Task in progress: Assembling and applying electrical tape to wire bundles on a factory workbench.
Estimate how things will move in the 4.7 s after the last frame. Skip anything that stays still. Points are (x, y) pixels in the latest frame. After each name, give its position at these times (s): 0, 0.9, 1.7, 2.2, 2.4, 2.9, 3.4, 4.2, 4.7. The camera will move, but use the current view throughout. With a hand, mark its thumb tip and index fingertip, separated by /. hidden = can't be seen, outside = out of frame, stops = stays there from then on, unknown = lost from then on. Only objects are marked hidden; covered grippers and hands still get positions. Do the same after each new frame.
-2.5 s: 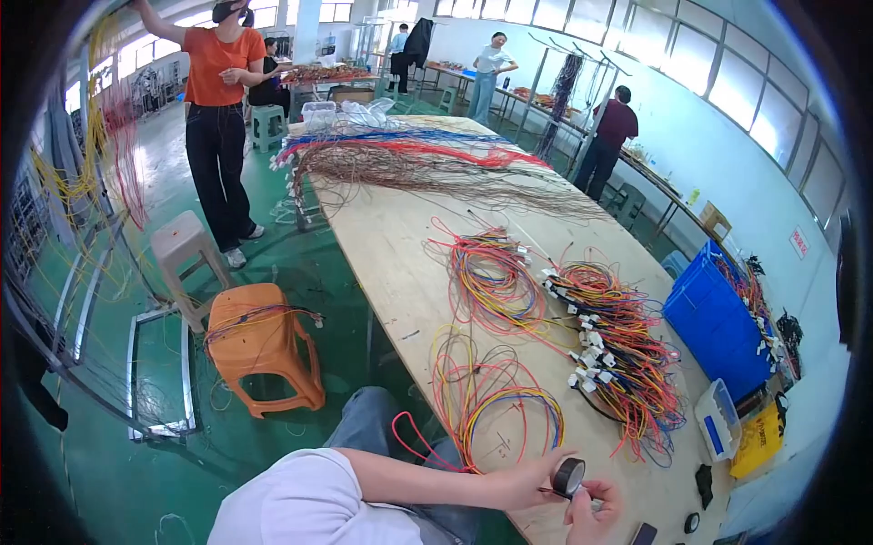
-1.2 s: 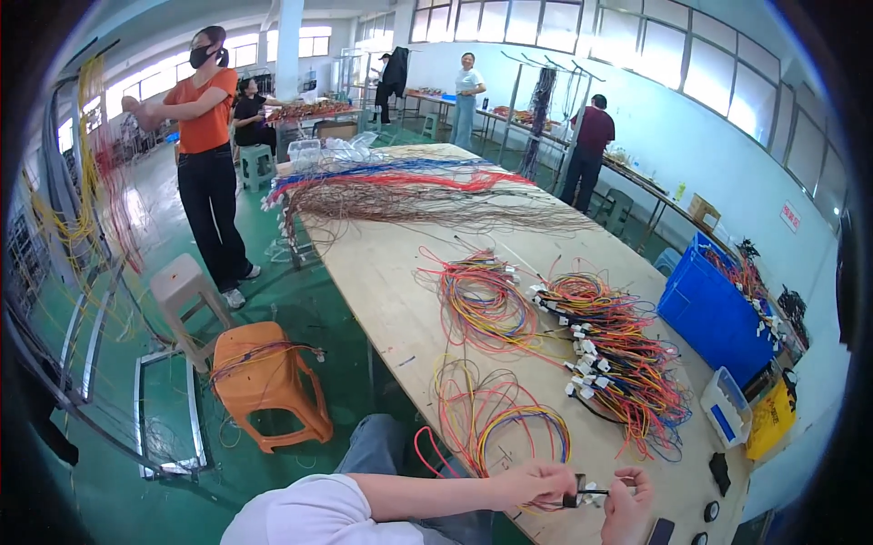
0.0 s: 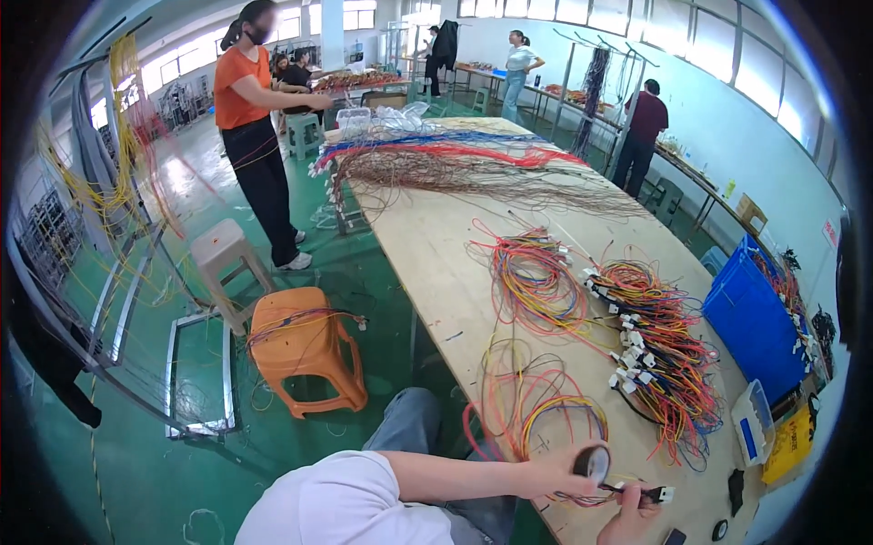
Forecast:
black electrical tape roll: (591, 465) (599, 449) (593, 453) (597, 478) (606, 470) (594, 492) (569, 491) (595, 491) (587, 467)
coiled multicolored wire harness: (552, 436) (579, 437) (571, 426) (562, 428) (562, 434) (574, 437) (584, 440) (597, 441) (603, 439)
left hand: (600, 481)/(605, 467) (602, 460)/(607, 461) (599, 489)/(606, 459) (601, 490)/(608, 461) (606, 496)/(618, 453) (580, 509)/(592, 474) (567, 513)/(592, 477) (565, 514)/(574, 486) (587, 484)/(596, 441)
right hand: (636, 481)/(633, 487) (611, 486)/(618, 484) (638, 482)/(633, 488) (619, 482)/(621, 481) (625, 484)/(624, 486) (619, 489)/(622, 490) (634, 480)/(629, 480) (639, 470)/(632, 473) (631, 470)/(625, 471)

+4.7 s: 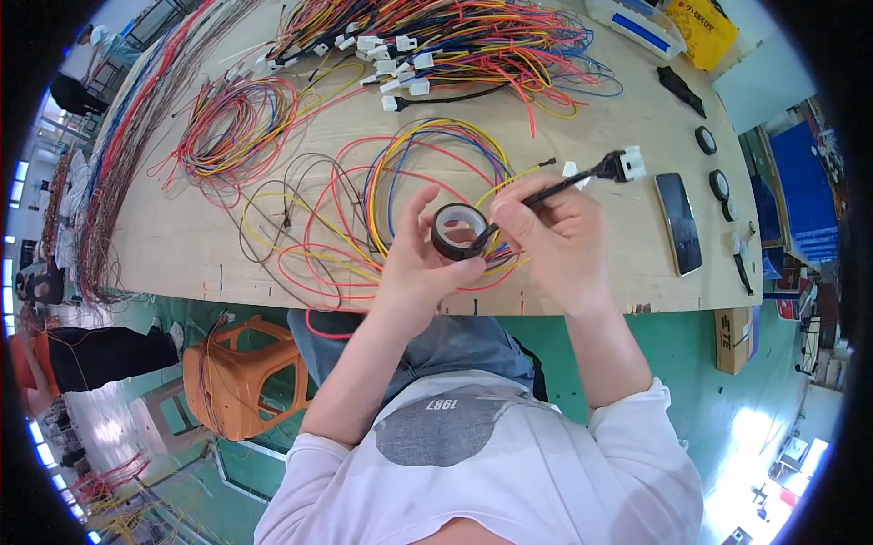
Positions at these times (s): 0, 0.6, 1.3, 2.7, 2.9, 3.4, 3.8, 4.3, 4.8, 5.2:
black electrical tape roll: (458, 232) (518, 281) (519, 250) (590, 183) (606, 160) (582, 139) (368, 260) (359, 314) (371, 300) (373, 314)
coiled multicolored wire harness: (416, 211) (451, 196) (435, 200) (448, 206) (443, 208) (453, 214) (387, 217) (371, 250) (375, 245) (389, 238)
left hand: (479, 256)/(437, 190) (499, 267)/(498, 242) (497, 256)/(492, 249) (501, 283)/(509, 259) (518, 272)/(522, 243) (485, 238)/(481, 204) (365, 301)/(378, 280) (247, 323)/(296, 295) (304, 346)/(316, 298) (349, 346)/(352, 338)
right hand: (505, 206)/(501, 210) (533, 182)/(534, 191) (504, 287)/(515, 252) (587, 199)/(581, 170) (605, 186)/(597, 153) (572, 157)/(576, 103) (381, 299)/(394, 239) (362, 340)/(362, 314) (373, 322)/(375, 296) (384, 338)/(377, 317)

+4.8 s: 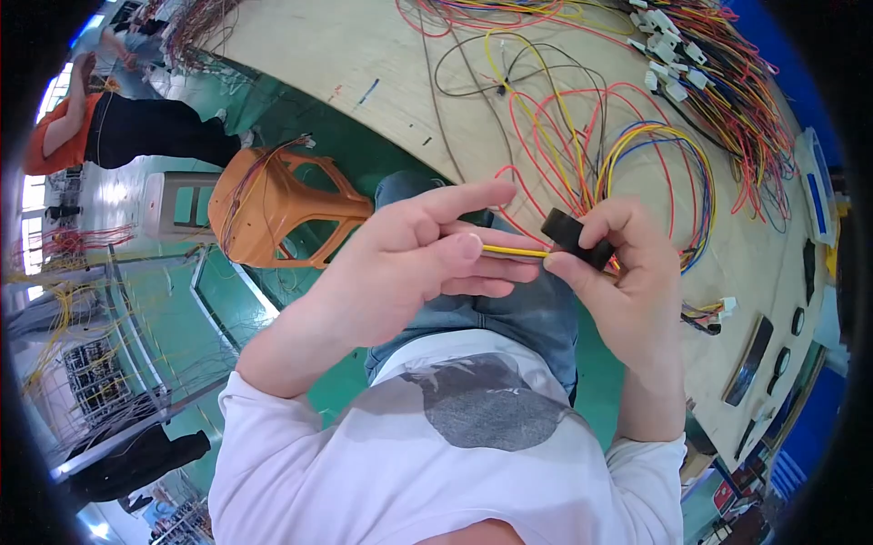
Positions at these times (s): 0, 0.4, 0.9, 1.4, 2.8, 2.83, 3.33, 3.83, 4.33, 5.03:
black electrical tape roll: (577, 238) (567, 253) (566, 341) (548, 343) (536, 292) (539, 294) (541, 260) (569, 314) (572, 342) (590, 364)
coiled multicolored wire harness: (634, 198) (642, 201) (637, 206) (627, 214) (641, 199) (645, 202) (644, 188) (634, 202) (648, 227) (648, 226)
left hand: (482, 232)/(507, 189) (508, 264)/(521, 259) (533, 291)/(536, 289) (533, 308)/(537, 302) (524, 311)/(524, 308) (525, 314)/(527, 313) (509, 306)/(509, 295) (539, 318)/(554, 315) (546, 334)/(579, 325) (573, 328)/(569, 323)
right hand: (559, 261)/(586, 239) (552, 283)/(574, 260) (588, 315)/(588, 297) (570, 303)/(566, 281) (562, 265)/(572, 240) (540, 265)/(549, 242) (546, 248)/(549, 201) (593, 346)/(605, 258) (564, 372)/(609, 320) (566, 352)/(585, 311)

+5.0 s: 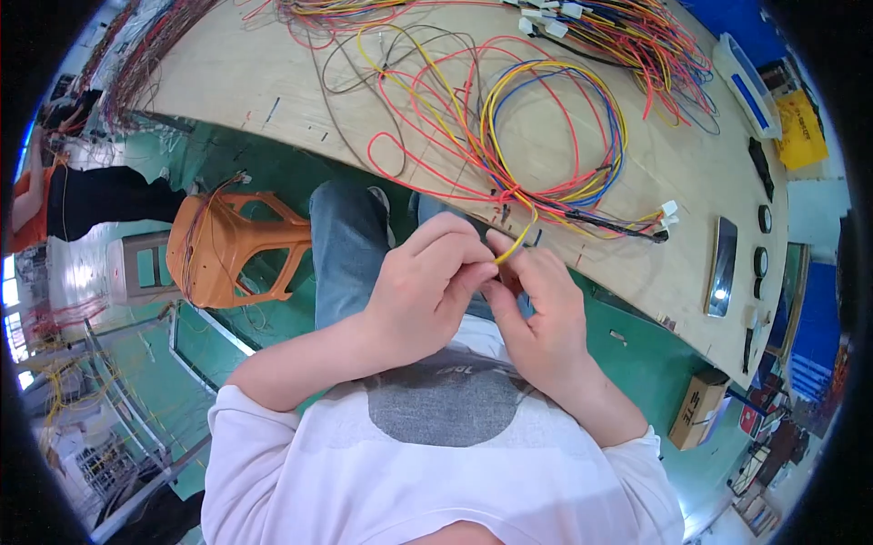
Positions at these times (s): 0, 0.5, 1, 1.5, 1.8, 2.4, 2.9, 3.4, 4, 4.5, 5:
black electrical tape roll: (520, 296) (529, 321) (697, 222) (688, 227) stops
coiled multicolored wire harness: (532, 143) (542, 146) (536, 137) (489, 128) (507, 127) (503, 136) (504, 154) (599, 33) hidden outside outside
left hand: (489, 263)/(482, 258) (493, 311)/(486, 303) (427, 188)/(423, 172) (427, 184)/(420, 166) (434, 178)/(425, 161) (475, 223)/(494, 177) (499, 244)/(498, 216) (640, 196)/(671, 114) unknown
right hand: (495, 293)/(498, 244) (498, 333)/(507, 322) (696, 219)/(697, 215) (477, 190)/(475, 158) (483, 178)/(485, 180) (621, 251)/(608, 257) (564, 256)/(567, 237) (740, 131)/(655, 56) unknown

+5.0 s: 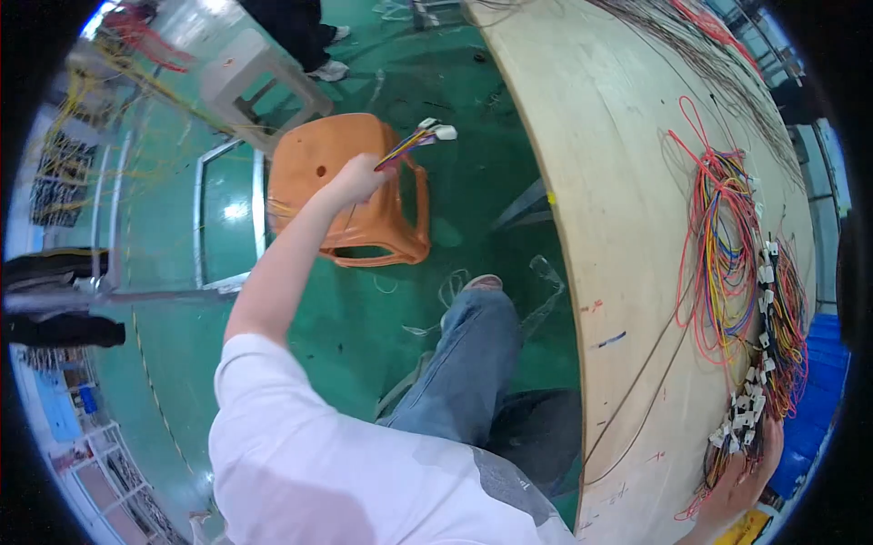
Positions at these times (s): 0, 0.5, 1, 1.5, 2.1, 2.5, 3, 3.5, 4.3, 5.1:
loose wire bundle with white connectors: (382, 163) outside outside outside outside (509, 486) (628, 539) (627, 537) (621, 530) (621, 529)
left hand: (400, 172)/(384, 186) outside outside outside (516, 512)/(511, 522) (495, 358)/(494, 366) (580, 519)/(592, 517) (584, 531)/(594, 522) (596, 514)/(594, 510) (602, 506)/(601, 504)
right hand: (748, 452)/(776, 425) (629, 529)/(642, 505) outside outside outside (611, 505)/(630, 502) (605, 509)/(628, 506) outside (594, 531)/(581, 534) (601, 521)/(588, 527)

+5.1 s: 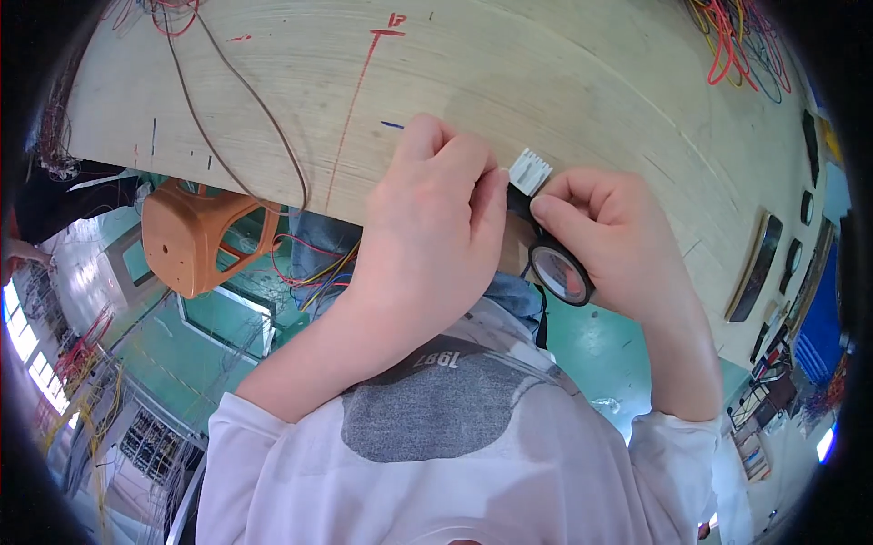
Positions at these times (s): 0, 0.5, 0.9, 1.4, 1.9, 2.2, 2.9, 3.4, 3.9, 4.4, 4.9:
black electrical tape roll: (561, 272) (564, 267) (569, 266) (527, 269) (471, 273) (483, 275) (398, 348) (368, 258) (279, 287) (280, 437) (368, 404)
loose wire bundle with white connectors: (502, 198) (506, 197) (520, 200) (475, 277) (428, 285) (445, 282) (365, 369) (342, 356) (348, 385) (323, 370) (307, 394)
left hand: (493, 182)/(481, 181) (490, 172)/(481, 178) (504, 167)/(498, 169) (492, 231)/(483, 236) (435, 242)/(430, 243) (433, 244)/(435, 220) (369, 360)/(369, 327) (418, 350)/(338, 208) (263, 385)/(321, 272) (340, 505)/(228, 405) (406, 413)/(376, 453)
right hand: (544, 205)/(542, 232) (547, 201)/(546, 226) (558, 198)/(552, 219) (563, 233)/(562, 221) (476, 248)/(479, 236) (492, 210)/(490, 184) (356, 322)/(380, 298) (380, 359)/(415, 342) (412, 406)/(420, 394) (374, 356)/(385, 340) (316, 368)/(343, 369)

